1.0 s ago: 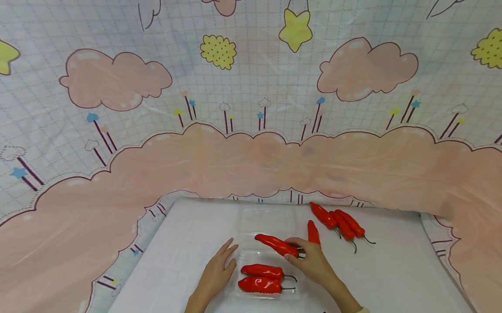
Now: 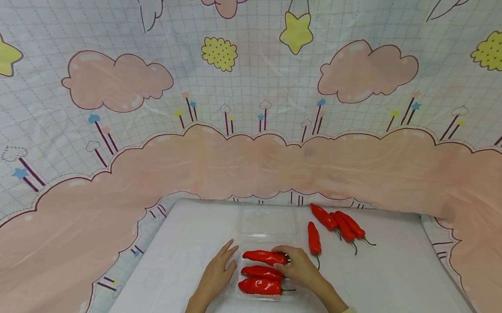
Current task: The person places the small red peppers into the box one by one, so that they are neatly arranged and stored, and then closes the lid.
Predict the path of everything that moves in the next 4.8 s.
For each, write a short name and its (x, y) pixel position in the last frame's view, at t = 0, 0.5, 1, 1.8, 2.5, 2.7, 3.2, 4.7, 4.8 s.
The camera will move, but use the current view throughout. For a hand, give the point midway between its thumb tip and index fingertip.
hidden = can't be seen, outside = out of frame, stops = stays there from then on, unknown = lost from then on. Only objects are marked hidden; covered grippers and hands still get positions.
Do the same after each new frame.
right hand: (267, 260) (263, 260) (263, 261) (262, 261) (266, 252) (268, 249) (278, 240) (313, 229) (315, 229)

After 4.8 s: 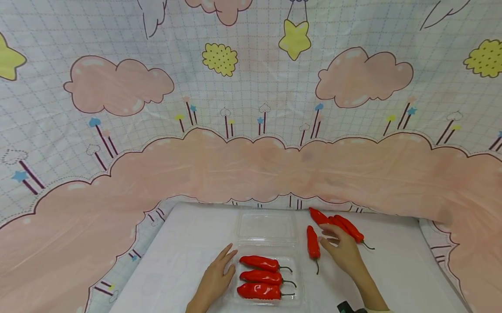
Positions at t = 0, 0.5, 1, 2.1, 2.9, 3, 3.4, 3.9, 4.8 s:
right hand: (314, 232) (324, 232) (336, 228) (349, 228) stops

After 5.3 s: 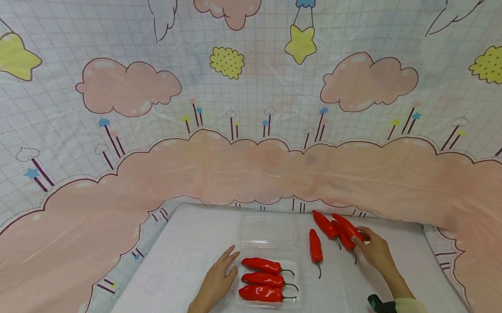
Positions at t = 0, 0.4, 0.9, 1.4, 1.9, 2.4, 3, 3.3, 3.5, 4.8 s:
small red pepper: (348, 227) (344, 226) (339, 225) (332, 225) (323, 223) (312, 228) (301, 236) (297, 240) (294, 244) (274, 255)
right hand: (350, 233) (346, 232) (341, 231) (334, 231) (325, 230) (315, 235) (305, 242) (300, 246) (297, 250) (277, 259)

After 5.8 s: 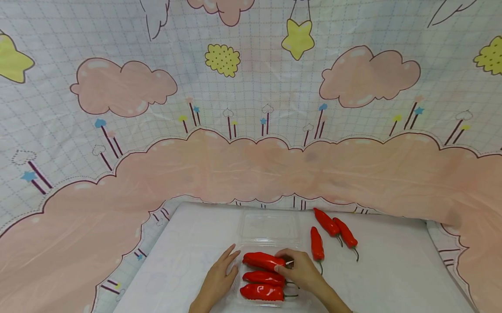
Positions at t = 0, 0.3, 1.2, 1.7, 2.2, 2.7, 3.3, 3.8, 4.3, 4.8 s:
small red pepper: (264, 260) (264, 264) (261, 270) stops
right hand: (268, 264) (268, 265) (267, 266) (270, 259) (279, 250) (292, 243) (301, 239) (310, 234) (320, 232) (328, 229)

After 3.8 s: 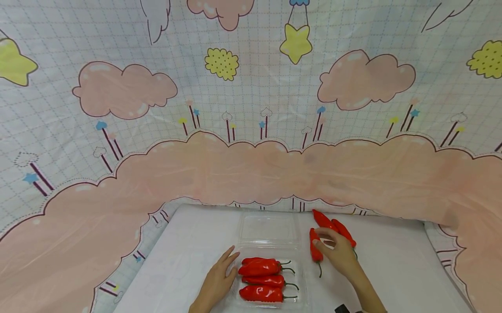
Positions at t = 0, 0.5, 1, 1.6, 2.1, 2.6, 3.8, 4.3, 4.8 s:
right hand: (309, 235) (319, 233) (327, 230) (336, 229) (341, 230) (347, 231) (342, 237) (344, 239) (346, 239)

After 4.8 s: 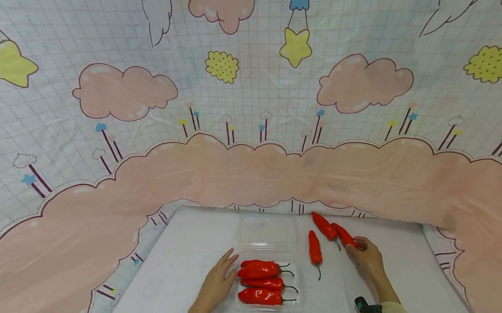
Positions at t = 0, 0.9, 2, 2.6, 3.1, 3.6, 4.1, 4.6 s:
small red pepper: (344, 237) (345, 224) (329, 222) (317, 228) (309, 233) (303, 236) (294, 244) (285, 248)
right hand: (345, 242) (346, 232) (332, 231) (321, 236) (313, 240) (308, 241) (302, 242) (293, 247)

